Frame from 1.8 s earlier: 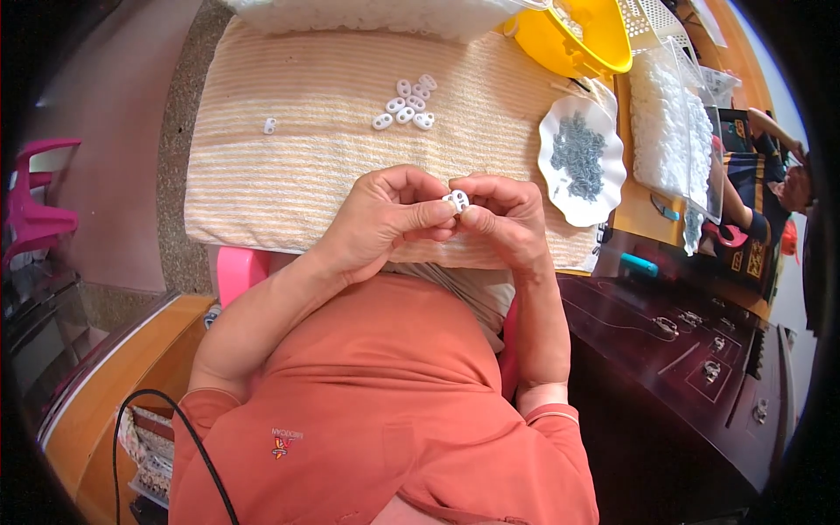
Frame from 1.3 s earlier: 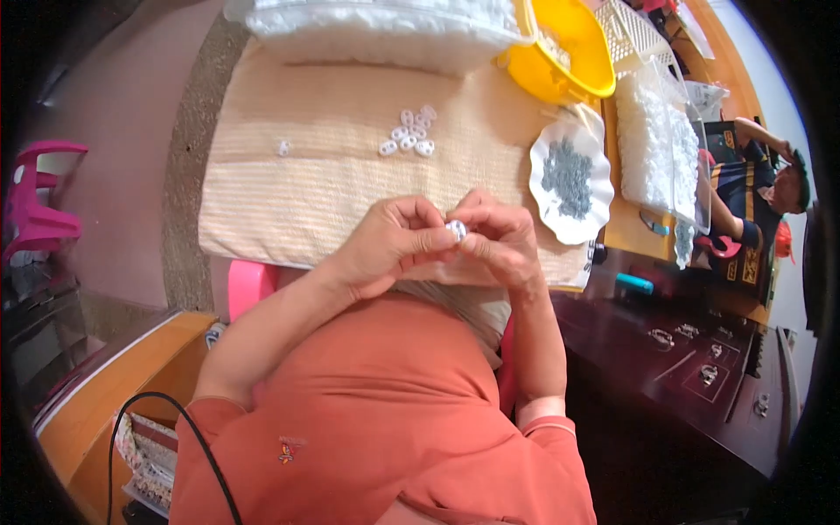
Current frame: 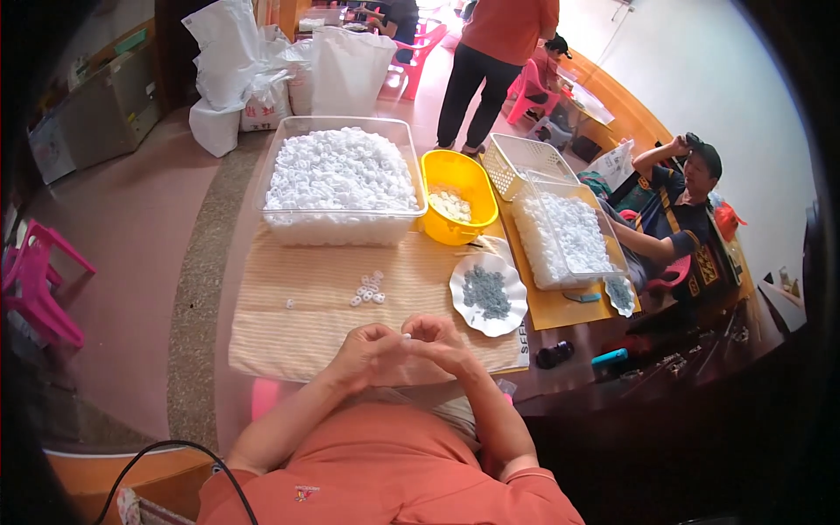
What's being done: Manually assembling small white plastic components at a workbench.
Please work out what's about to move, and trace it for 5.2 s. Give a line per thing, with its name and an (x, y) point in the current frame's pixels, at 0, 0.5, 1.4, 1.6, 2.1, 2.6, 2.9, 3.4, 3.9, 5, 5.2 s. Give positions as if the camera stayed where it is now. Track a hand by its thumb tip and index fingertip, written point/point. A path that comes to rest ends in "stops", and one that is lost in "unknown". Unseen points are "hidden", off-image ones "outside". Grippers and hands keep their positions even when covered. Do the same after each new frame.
white two-hole cord lock: (407, 337) (428, 307) hidden hidden hidden hidden hidden hidden hidden hidden hidden
small white plastic plunger: (290, 303) (290, 303) (290, 303) (290, 303) (291, 296) (292, 290) (347, 308) (365, 319) (378, 328) (406, 345) (405, 345)
left hand: (395, 335)/(396, 341) (391, 327)/(392, 331) (376, 319)/(371, 315) (345, 305)/(340, 298) (293, 307)/(284, 305) (291, 293)/(288, 293) (346, 311)/(345, 313) (367, 327)/(362, 325) (378, 333)/(374, 328) (401, 347)/(405, 341) (400, 346)/(404, 341)
right hand: (406, 344)/(404, 338) (426, 309)/(424, 300) (415, 278)/(414, 269) (402, 299)/(402, 290) (425, 314)/(424, 306) (478, 309)/(477, 302) (493, 312)/(495, 306) (474, 327)/(477, 319) (474, 326)/(476, 323) (413, 348)/(410, 344) (414, 349)/(409, 344)

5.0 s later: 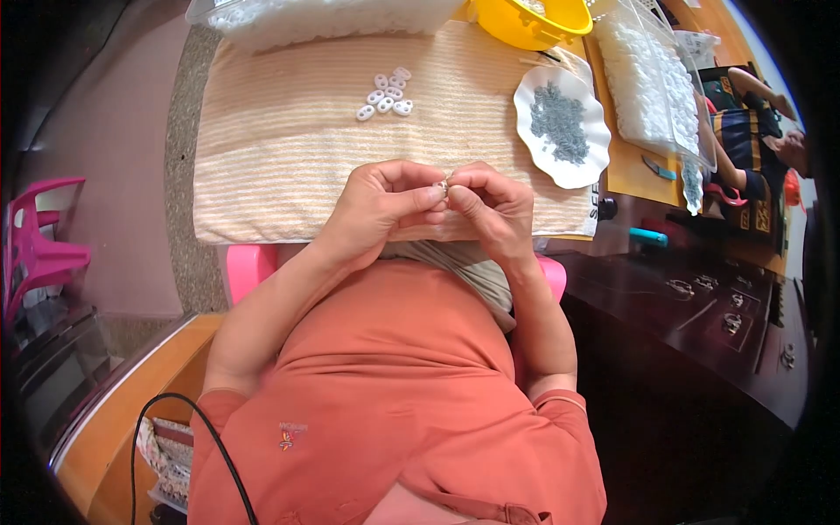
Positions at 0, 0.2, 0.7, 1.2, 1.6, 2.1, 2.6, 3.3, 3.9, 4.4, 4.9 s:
small white plastic plunger: (442, 186) (440, 186) (436, 184) (436, 187) (436, 185) (435, 185) (434, 188) (437, 188) (436, 190) (425, 181) (416, 173)
small metal spring: (448, 188) (447, 187) (445, 186) (445, 188) (445, 188) (445, 188) (442, 189) (446, 188) (446, 190) (438, 180) (429, 172)
left hand: (434, 190)/(441, 179) (433, 189)/(439, 179) (429, 188)/(437, 176) (430, 190)/(439, 177) (431, 189)/(438, 178) (431, 189)/(438, 178) (433, 192)/(439, 183) (432, 189)/(439, 182) (433, 193)/(438, 184) (423, 184)/(429, 175) (412, 176)/(418, 165)
right hand: (452, 192)/(449, 185) (453, 192)/(447, 184) (454, 191)/(450, 182) (453, 192)/(449, 186) (453, 192)/(448, 187) (451, 191)/(447, 186) (449, 190)/(445, 187) (453, 189)/(451, 181) (453, 189)/(452, 184) (452, 172)/(448, 170) (400, 108)/(392, 96)

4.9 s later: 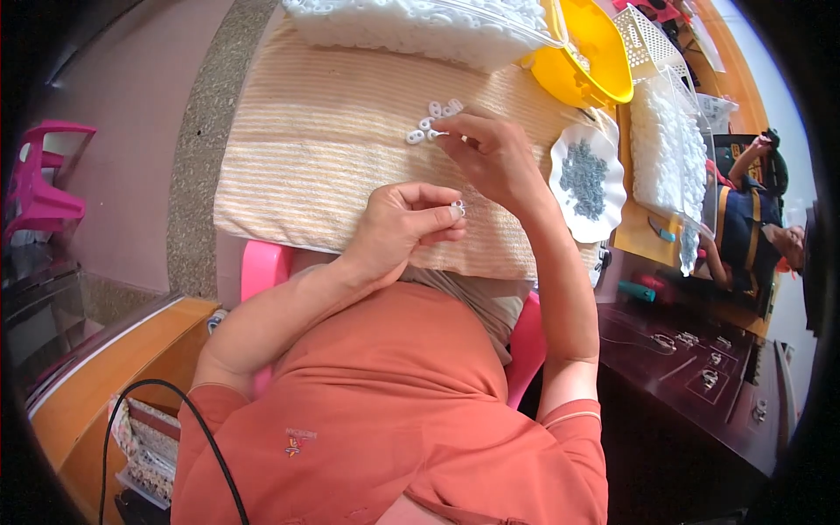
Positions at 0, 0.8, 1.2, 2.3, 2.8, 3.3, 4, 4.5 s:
white oval cord lock housing: (415, 136) (480, 150) (477, 161) (488, 178) (492, 188) (488, 191) (477, 202) (478, 204)
right hand: (448, 140)/(444, 126) (483, 159)/(480, 148) (494, 178)/(484, 161) (486, 191)/(488, 169) (488, 197)/(487, 176) (490, 194)/(484, 179) (478, 214)/(471, 189) (479, 217)/(472, 191)

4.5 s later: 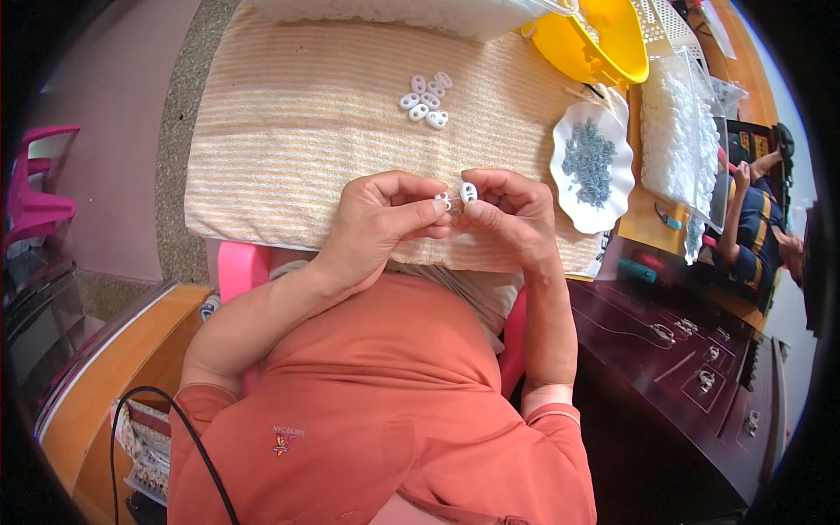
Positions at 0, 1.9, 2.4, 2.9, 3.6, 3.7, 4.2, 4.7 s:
white oval cord lock housing: (469, 193) (459, 201) (459, 203) (459, 205) (462, 208) (462, 209) (460, 222) (457, 215)
left hand: (437, 203)/(441, 192) (441, 207)/(447, 195) (445, 206)/(448, 196) (445, 209)/(448, 199) (451, 210)/(452, 201) (450, 212)/(448, 204) (456, 226)/(443, 223) (452, 220)/(443, 217)
right hand: (470, 207)/(463, 175) (460, 214)/(453, 187) (461, 215)/(453, 187) (465, 217)/(453, 190) (467, 217)/(454, 192) (468, 221)/(454, 195) (462, 240)/(452, 213) (460, 236)/(446, 207)

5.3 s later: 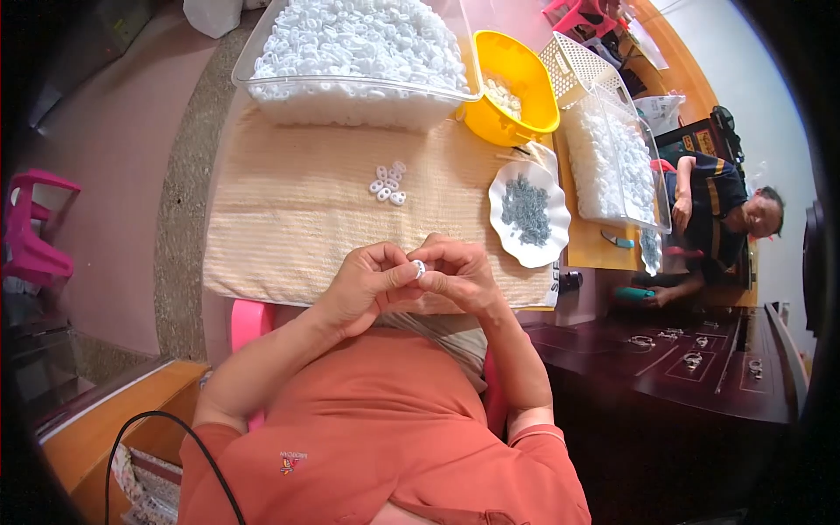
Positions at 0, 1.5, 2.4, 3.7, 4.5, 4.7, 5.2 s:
white oval cord lock housing: (417, 268) (483, 210) hidden hidden hidden hidden hidden
white oval cord lock housing: (398, 198) (398, 198) (398, 198) (401, 198) (411, 186) (411, 187) (411, 179)
right hand: (420, 279)/(410, 262) (481, 218)/(486, 200) (421, 179)/(421, 167) (421, 193)/(415, 184) (426, 189)/(424, 181) (425, 186)/(422, 175) (416, 186)/(417, 171)

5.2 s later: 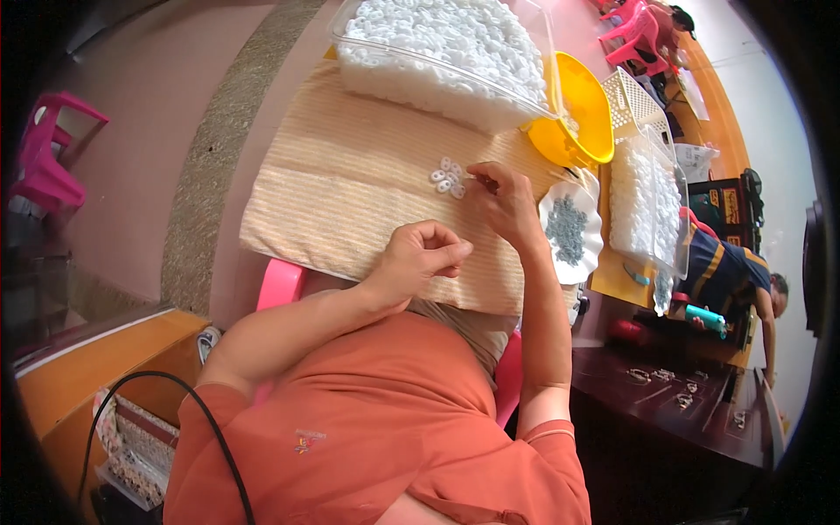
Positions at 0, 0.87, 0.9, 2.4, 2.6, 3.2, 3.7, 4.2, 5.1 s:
white oval cord lock housing: (469, 176) (380, 165) stops
right hand: (473, 184)/(475, 170) (432, 152)/(423, 133) (438, 156)/(429, 136) (460, 65)/(457, 34) (489, 83)/(492, 71) (477, 203)/(471, 191) (471, 203)/(470, 193) (482, 203)/(480, 195) (407, 165)/(404, 155)

